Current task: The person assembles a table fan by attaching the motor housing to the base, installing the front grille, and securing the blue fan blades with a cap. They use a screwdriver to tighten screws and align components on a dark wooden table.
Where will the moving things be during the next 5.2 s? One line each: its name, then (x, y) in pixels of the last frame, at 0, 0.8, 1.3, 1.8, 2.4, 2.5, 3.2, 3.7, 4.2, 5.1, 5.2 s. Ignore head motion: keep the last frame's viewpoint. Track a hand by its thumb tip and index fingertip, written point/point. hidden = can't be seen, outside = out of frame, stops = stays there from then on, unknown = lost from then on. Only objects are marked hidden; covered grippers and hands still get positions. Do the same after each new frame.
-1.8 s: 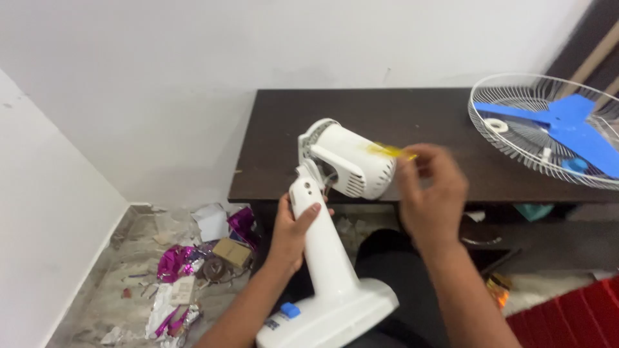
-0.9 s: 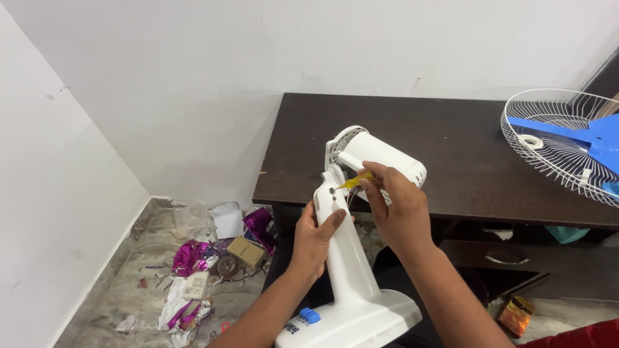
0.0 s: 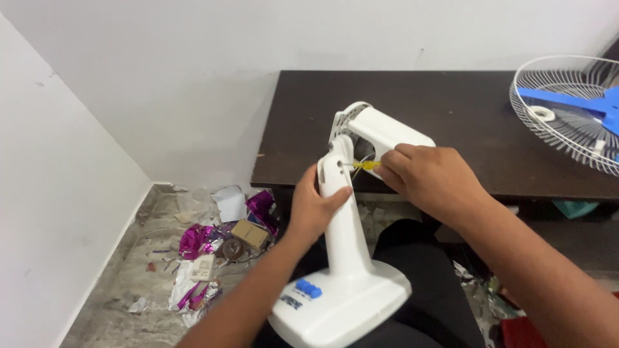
yellow screwdriver: (368, 165) (384, 181) (385, 193) (385, 195) (377, 194) (376, 195) (375, 192) (380, 192) stops
left hand: (348, 195)/(331, 170) (352, 203)/(339, 169) (355, 205)/(343, 170) (356, 207)/(343, 168) (363, 192)/(348, 173) (362, 190)/(348, 169) (361, 189)/(346, 168) (363, 190)/(347, 164) (363, 193)/(347, 170) (361, 188)/(347, 164) (360, 187)/(346, 164)
right hand: (376, 171)/(391, 170) (383, 185)/(394, 177) (387, 202)/(395, 193) (387, 204)/(394, 196) (381, 211)/(385, 195) (379, 203)/(391, 204) (381, 196)/(383, 194) (386, 192)/(391, 192) (382, 199)/(394, 195) (375, 199)/(390, 187) (376, 196)/(384, 186)

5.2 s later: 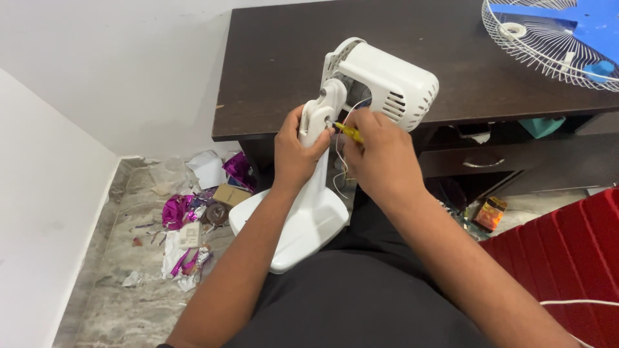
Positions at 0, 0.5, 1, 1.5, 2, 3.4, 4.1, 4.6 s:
white table fan body with motor housing: (318, 162) (319, 164) (319, 166) (318, 169) (317, 170) (319, 163) (313, 169) (312, 175)
yellow screwdriver: (349, 132) (360, 130) (358, 131) (340, 110) (349, 117) (339, 108) (507, 42) (500, 59)
left hand: (329, 131)/(313, 107) (329, 134)/(313, 108) (330, 136)/(313, 110) (331, 138)/(315, 112) (330, 136)/(311, 108) (331, 132)/(313, 108) (329, 136)/(309, 108) (337, 143)/(325, 125)
right hand: (345, 137)/(352, 126) (352, 138)/(362, 126) (347, 143)/(365, 134) (348, 124)/(355, 131) (350, 132)/(358, 124) (342, 131)/(355, 148) (463, 88)/(466, 73) (391, 64)/(401, 34)

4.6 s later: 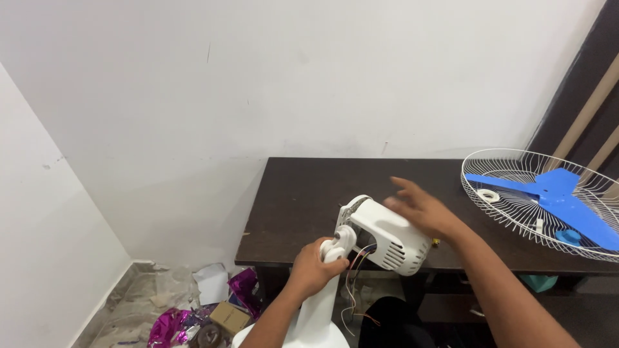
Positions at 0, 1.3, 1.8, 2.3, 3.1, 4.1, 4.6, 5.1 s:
white table fan body with motor housing: (323, 290) (356, 160) (356, 182) (361, 180) (362, 178) (363, 178) (358, 181) (360, 184)
left hand: (346, 264)/(337, 245) (373, 144)/(345, 120) (382, 161)/(348, 122) (340, 154)/(358, 111) (341, 153)/(332, 104) (377, 120)/(321, 70) (395, 132)/(319, 73) (407, 146)/(338, 69)
right hand: (391, 204)/(398, 182) (382, 127)/(439, 68) (379, 136)/(396, 83) (364, 142)/(357, 115) (385, 90)/(440, 22) (390, 110)/(425, 95) (395, 112)/(438, 73) (401, 92)/(437, 61)

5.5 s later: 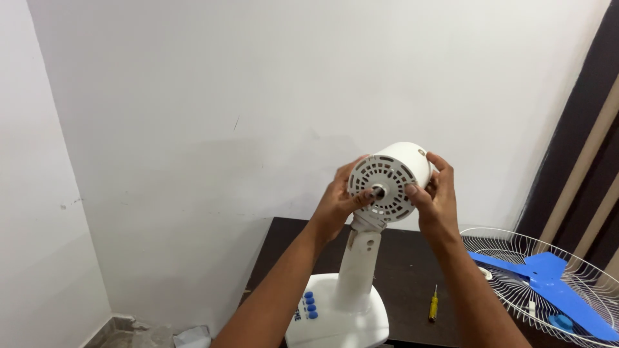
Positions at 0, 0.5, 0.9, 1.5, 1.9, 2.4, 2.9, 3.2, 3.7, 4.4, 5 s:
white table fan body with motor housing: (362, 251) (360, 256) (365, 260) (362, 261) (363, 256) (361, 254) (354, 239) (354, 237) (353, 237) (348, 237) (356, 235)
yellow screwdriver: (433, 304) (433, 304) (433, 304) (433, 304) (433, 304) (433, 304) (434, 284) (396, 254) (388, 251) (386, 246) (384, 242)
left hand: (376, 191)/(363, 153) (366, 180)/(375, 152) (374, 211)/(367, 187) (374, 235)/(362, 208) (381, 229)/(377, 213) (373, 225)/(374, 219) (362, 204)/(369, 202) (362, 200)/(370, 198) (360, 200)/(367, 198) stops
right hand: (408, 186)/(431, 155) (409, 190)/(421, 156) (418, 184)/(421, 161) (371, 207)/(408, 153) (355, 208)/(410, 157) (442, 216)/(464, 214) (431, 290)/(441, 288) (381, 249)/(388, 241) (377, 246)/(381, 243) (356, 222)/(367, 232) (382, 240)/(386, 247)

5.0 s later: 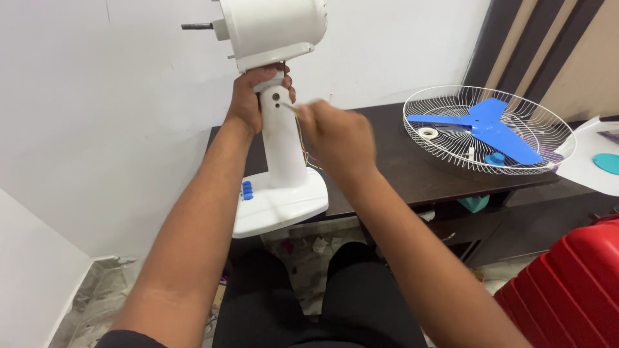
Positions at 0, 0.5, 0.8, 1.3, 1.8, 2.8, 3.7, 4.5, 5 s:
yellow screwdriver: (293, 109) (384, 169) stops
small white knob screw: (471, 154) (471, 154) (444, 145) (389, 128) (317, 105) (289, 112) (287, 116) (291, 115) (286, 116)
left hand: (271, 75)/(282, 72) (267, 73)/(279, 70) (280, 76)/(292, 72) (282, 77)/(294, 74) (279, 73)/(289, 68) (284, 75)/(293, 69) (289, 83)/(297, 77) stops
right hand: (304, 113)/(311, 122) (405, 160)/(414, 157) (467, 158)/(481, 147) (475, 146)/(496, 134) (314, 114)/(323, 98) (300, 106)/(281, 136) (287, 135)/(298, 117) (294, 116)/(300, 124) (296, 119)/(299, 112)

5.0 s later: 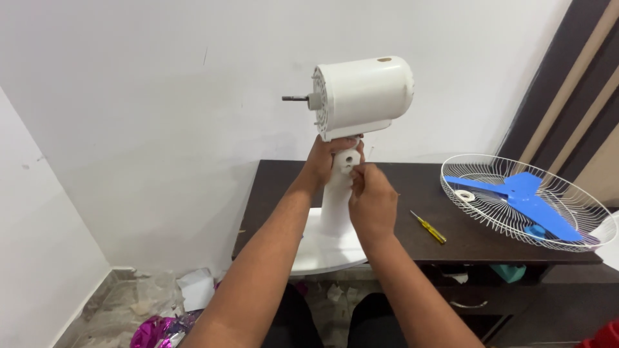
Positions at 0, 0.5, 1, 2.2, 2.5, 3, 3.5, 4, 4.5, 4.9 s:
left hand: (353, 141)/(359, 136) (352, 140)/(358, 137) (349, 138)/(356, 136) (352, 140)/(357, 135) (348, 141)/(354, 137) (350, 141)/(356, 138) (353, 141)/(358, 142) (356, 143)/(360, 146) stops
right hand: (355, 171)/(358, 166) (348, 167)/(352, 157) (348, 170)/(354, 165) (350, 173)/(357, 168) (351, 165)/(342, 181) (357, 162)/(343, 175) (344, 164)/(353, 170) (336, 182)/(356, 168) (354, 181)/(356, 178) (360, 174)/(355, 171)

